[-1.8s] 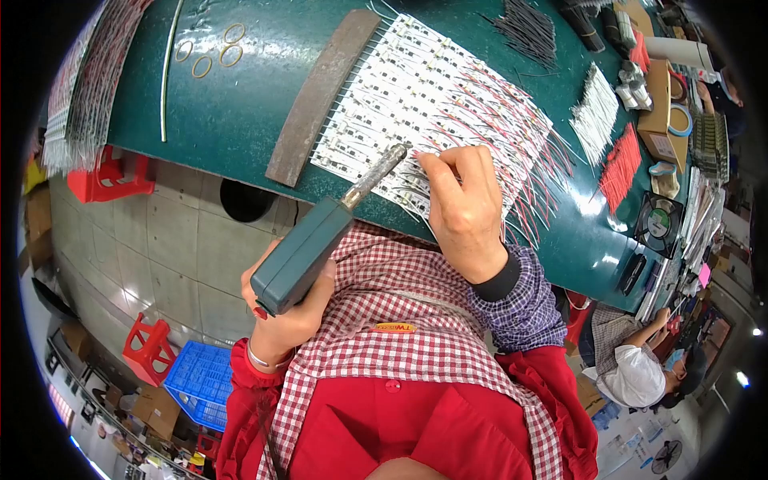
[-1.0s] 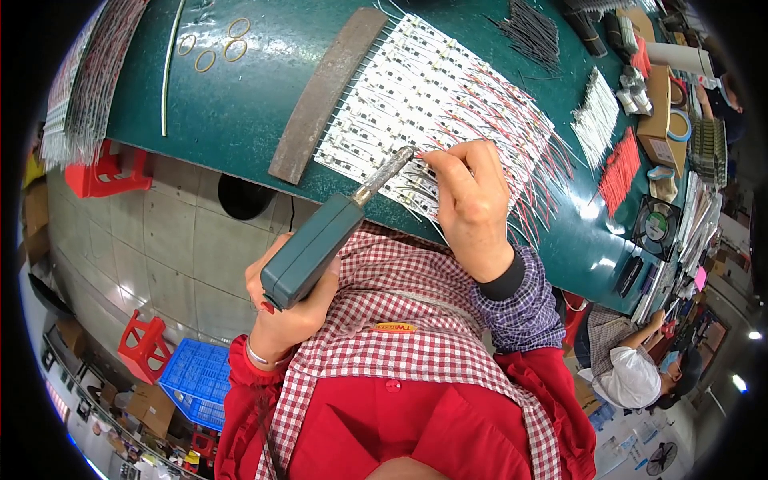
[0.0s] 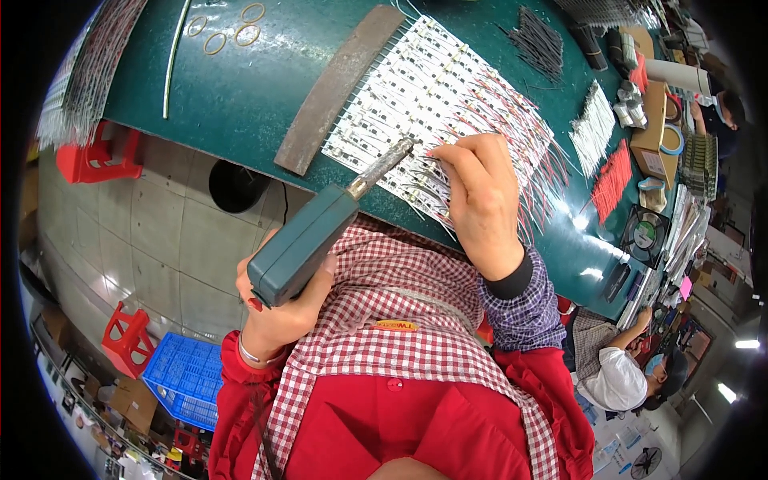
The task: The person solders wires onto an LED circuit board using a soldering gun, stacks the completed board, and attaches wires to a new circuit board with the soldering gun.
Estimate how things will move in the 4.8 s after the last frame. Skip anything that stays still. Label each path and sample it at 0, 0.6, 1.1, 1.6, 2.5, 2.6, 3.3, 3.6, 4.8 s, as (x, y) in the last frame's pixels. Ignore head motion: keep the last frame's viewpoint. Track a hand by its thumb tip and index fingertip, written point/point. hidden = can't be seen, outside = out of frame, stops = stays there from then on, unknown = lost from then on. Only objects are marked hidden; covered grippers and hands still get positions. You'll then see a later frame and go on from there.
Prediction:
teal soldering gun: (319, 226) (320, 240) (324, 238) (299, 243) (313, 253) (306, 255) (298, 264) (305, 267) (254, 48)
left hand: (330, 262)/(324, 246) (325, 271)/(322, 256) (326, 273)/(323, 258) (314, 277)/(304, 256) (319, 285)/(317, 269) (316, 286)/(313, 269) (308, 292)/(302, 274) (310, 296)/(308, 279) (263, 54)/(273, 76)
right hand: (454, 168)/(443, 155) (439, 182)/(433, 170) (441, 183)/(434, 169) (445, 181)/(436, 168) (427, 193)/(424, 183) (427, 193)/(424, 181) (424, 206)/(420, 193) (423, 204)/(419, 191) (402, 235)/(428, 163)

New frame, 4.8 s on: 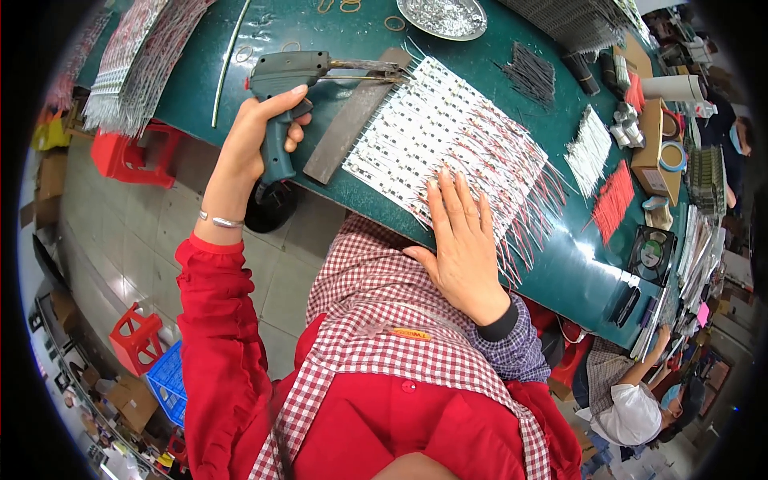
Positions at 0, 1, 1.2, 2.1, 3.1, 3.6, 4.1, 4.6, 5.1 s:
long thin white strip: (229, 53) (236, 44) (233, 40) (278, 204) (322, 244) (327, 238) (351, 207) (371, 170) (374, 163)
left hand: (300, 85)/(307, 105) (226, 78)/(211, 85) (226, 86)/(210, 94) (256, 288)/(258, 279) (290, 293)/(303, 295) (298, 287)/(313, 292) (319, 260)/(323, 249) (319, 249)/(319, 242) (326, 236)/(327, 229)
right hand: (410, 250)/(434, 184) (435, 239)/(441, 189) (412, 277)/(381, 242) (382, 421)/(345, 411) (411, 204)/(408, 177) (412, 193)/(408, 168) (413, 199)/(407, 174) (411, 211)/(404, 183) (442, 124)/(443, 118)

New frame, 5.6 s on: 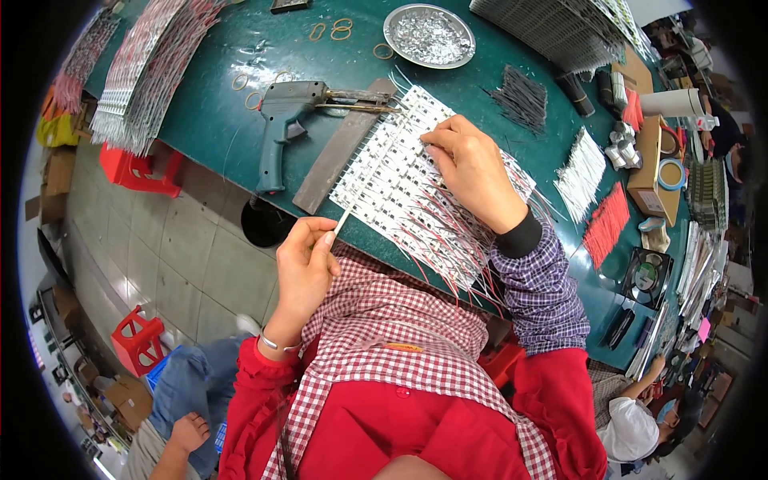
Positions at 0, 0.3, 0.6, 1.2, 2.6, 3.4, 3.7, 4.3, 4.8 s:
long thin white strip: (376, 168) (378, 163) (383, 165) (375, 162) (384, 154) (408, 169) (390, 142) (390, 146) (387, 154)
left hand: (330, 233)/(333, 226) (329, 230)/(333, 223) (333, 230)/(337, 223) (346, 222)/(348, 217) (332, 225)/(339, 212) (346, 245)/(356, 224) (330, 224)/(341, 198) (333, 229)/(348, 196) (336, 250)/(357, 202)
right hand: (435, 149)/(429, 142) (453, 108)/(447, 103) (445, 108)/(439, 103) (441, 109)/(444, 105) (430, 104)/(425, 96) (443, 113)/(443, 108) (436, 98)/(437, 92) (417, 178)/(418, 172) (423, 134)/(415, 124)

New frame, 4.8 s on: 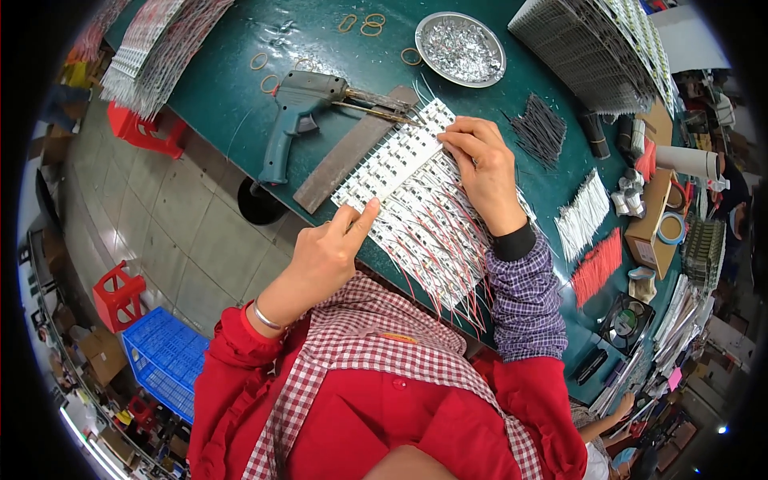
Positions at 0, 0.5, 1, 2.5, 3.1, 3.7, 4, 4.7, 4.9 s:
teal soldering gun: (308, 95) (308, 95) (308, 95) (314, 92) (314, 91) (276, 91) (238, 95) (169, 118) (67, 163)
long thin white strip: (415, 166) (413, 168) (416, 166) (265, 68) stops
left hand: (346, 242)/(375, 201) (345, 244)/(405, 186) (348, 244)/(400, 182) (288, 140)/(271, 113) (292, 138)/(272, 113) (274, 143)/(261, 126) (272, 146)/(259, 115) (205, 161)/(194, 120) (120, 186)/(106, 140)
right hand: (449, 146)/(444, 135) (437, 154)/(443, 143) (436, 156)/(442, 150) (538, 187)/(547, 164) (535, 161)/(539, 158) (543, 159)/(552, 145) (545, 140)/(553, 130) (542, 130)/(545, 123) (549, 128)/(549, 120)

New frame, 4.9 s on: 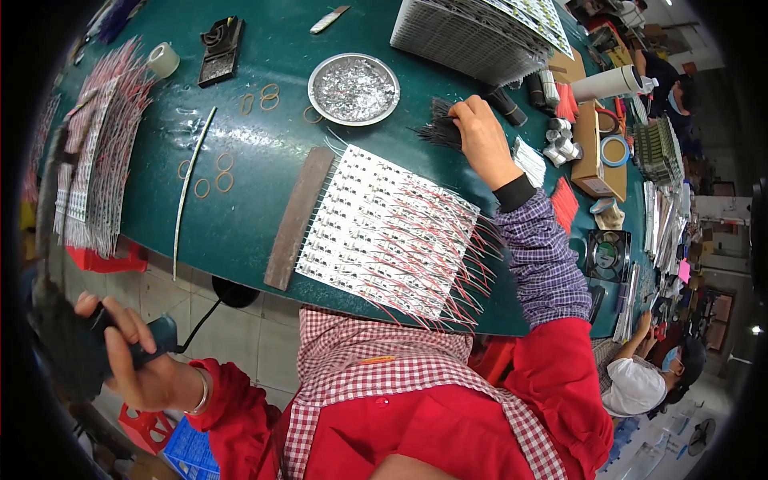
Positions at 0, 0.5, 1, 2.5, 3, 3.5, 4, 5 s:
teal soldering gun: (70, 334) (183, 259) (287, 227) (302, 171) (355, 156) (286, 106) (271, 108) (297, 118)
small bunch of black wires: (446, 121) (410, 133) (384, 162) (380, 165) (379, 166) (378, 167) (377, 167) hidden
left hand: (115, 331)/(85, 295) (225, 284)/(184, 237) (310, 257)/(297, 239) (301, 199)/(292, 172) (313, 186)/(322, 152) (306, 134)/(298, 134) (290, 124)/(287, 132) (314, 154)/(303, 149)
right hand: (457, 121)/(454, 114) (427, 151)/(424, 149) (397, 169)/(388, 161) (404, 172)/(388, 162) (400, 177)/(386, 163) stops

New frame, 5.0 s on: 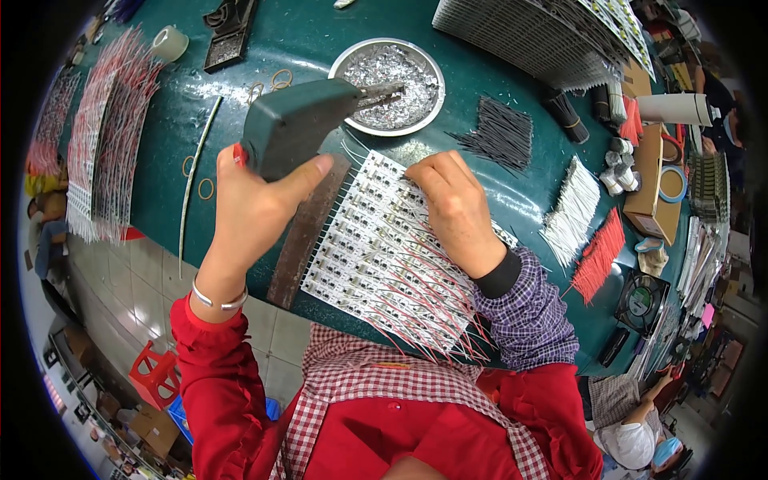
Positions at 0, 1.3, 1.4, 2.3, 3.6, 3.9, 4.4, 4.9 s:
teal soldering gun: (305, 120) (312, 260) (316, 259) (330, 264) (294, 269) (257, 260) (309, 278) (321, 278)
left hand: (324, 166)/(313, 157) (332, 288)/(320, 269) (334, 288)/(322, 268) (335, 288)/(326, 279) (323, 296)/(312, 277) (296, 300)/(279, 252) (327, 306)/(317, 289) (333, 304)/(324, 289)

